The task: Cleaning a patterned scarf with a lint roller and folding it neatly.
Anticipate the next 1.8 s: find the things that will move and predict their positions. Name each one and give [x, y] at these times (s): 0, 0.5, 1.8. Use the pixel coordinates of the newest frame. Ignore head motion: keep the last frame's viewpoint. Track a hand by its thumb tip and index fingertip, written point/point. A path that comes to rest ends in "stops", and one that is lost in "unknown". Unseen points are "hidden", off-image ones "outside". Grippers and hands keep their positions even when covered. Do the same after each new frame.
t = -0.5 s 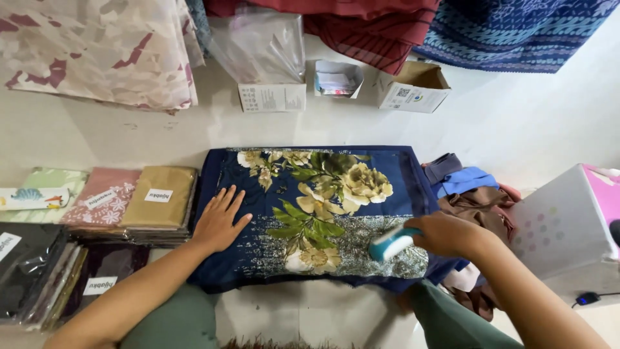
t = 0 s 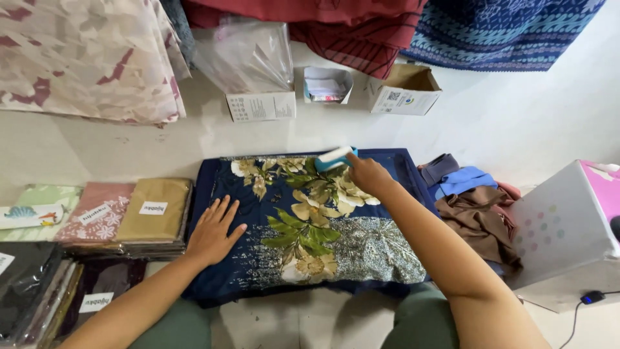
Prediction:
teal and white lint roller: [335, 159] [409, 254] [410, 217]
right hand: [352, 171]/[350, 160] [431, 239]/[426, 235] [431, 213]/[430, 213]

